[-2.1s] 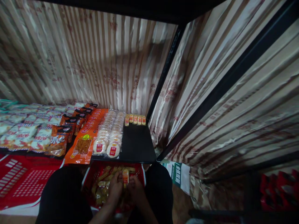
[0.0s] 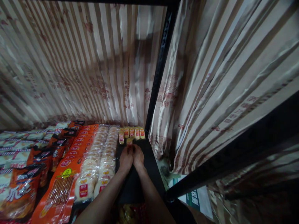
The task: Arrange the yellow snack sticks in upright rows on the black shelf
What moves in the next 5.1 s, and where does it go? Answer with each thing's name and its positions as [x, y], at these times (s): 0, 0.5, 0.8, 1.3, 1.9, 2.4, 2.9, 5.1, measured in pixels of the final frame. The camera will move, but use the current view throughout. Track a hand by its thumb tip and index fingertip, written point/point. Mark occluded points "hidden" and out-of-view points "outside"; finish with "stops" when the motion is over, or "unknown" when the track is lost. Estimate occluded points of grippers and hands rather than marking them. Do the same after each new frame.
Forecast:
yellow snack stick with red label: [129, 143] [128, 139] stops
left hand: [130, 150]/[131, 148] [130, 146]/[131, 143] [129, 144]/[131, 142] [129, 143]/[131, 142] [130, 145]/[130, 142] [130, 151]/[132, 148] [130, 171]/[132, 165] outside
right hand: [132, 149]/[132, 147] [132, 144]/[131, 140] [130, 142]/[130, 138] [130, 142]/[129, 139] [131, 143]/[129, 139] [132, 150]/[129, 145] [132, 168]/[128, 159] outside

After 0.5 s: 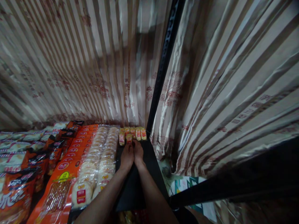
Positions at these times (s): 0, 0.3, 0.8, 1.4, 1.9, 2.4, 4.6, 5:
left hand: [131, 148]/[132, 145] [130, 145]/[131, 143] [129, 145]/[132, 144] [130, 146]/[131, 143] [131, 153]/[132, 150] [131, 175]/[133, 168] outside outside
right hand: [133, 145]/[132, 141] [131, 143]/[131, 139] [131, 144]/[130, 140] [132, 145]/[130, 140] [133, 152]/[129, 146] [133, 171]/[128, 162] outside outside

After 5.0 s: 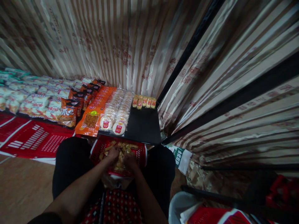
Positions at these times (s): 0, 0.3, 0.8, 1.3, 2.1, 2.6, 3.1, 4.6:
yellow snack stick with red label: hidden [121, 155] [123, 155] [126, 154] [127, 157] [132, 151] [138, 139] [146, 120]
left hand: [120, 149]/[121, 150] [119, 147]/[120, 149] [121, 150]/[120, 147] [123, 151]/[124, 151] [126, 151]/[127, 151] [131, 146]/[130, 146] [136, 140]/[135, 137] [144, 122]/[144, 120]
right hand: [125, 159]/[122, 160] [124, 158]/[123, 160] [124, 157]/[126, 157] [126, 159]/[127, 156] [129, 158]/[130, 153] [133, 153]/[132, 151] [140, 142]/[139, 139] [147, 124]/[147, 120]

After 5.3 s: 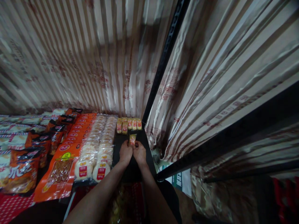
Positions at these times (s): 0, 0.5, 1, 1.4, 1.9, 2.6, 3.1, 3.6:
yellow snack stick with red label: [133, 141] [133, 135] [132, 129] stops
left hand: [130, 143]/[129, 141] [132, 139]/[132, 136] [131, 134]/[132, 132] [130, 135]/[131, 133] [131, 134]/[131, 133] [131, 134]/[131, 133] [131, 137]/[134, 139] [130, 148]/[132, 148]
right hand: [134, 145]/[133, 143] [135, 139]/[135, 136] [134, 133]/[134, 130] [133, 132]/[132, 130] [133, 134]/[132, 132] [133, 135]/[132, 130] [134, 137]/[132, 132] [132, 148]/[129, 145]

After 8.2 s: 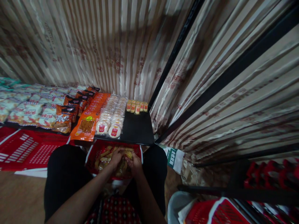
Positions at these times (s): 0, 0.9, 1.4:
left hand: [124, 154]/[126, 150] [127, 149]/[126, 145] [129, 145]/[127, 140]

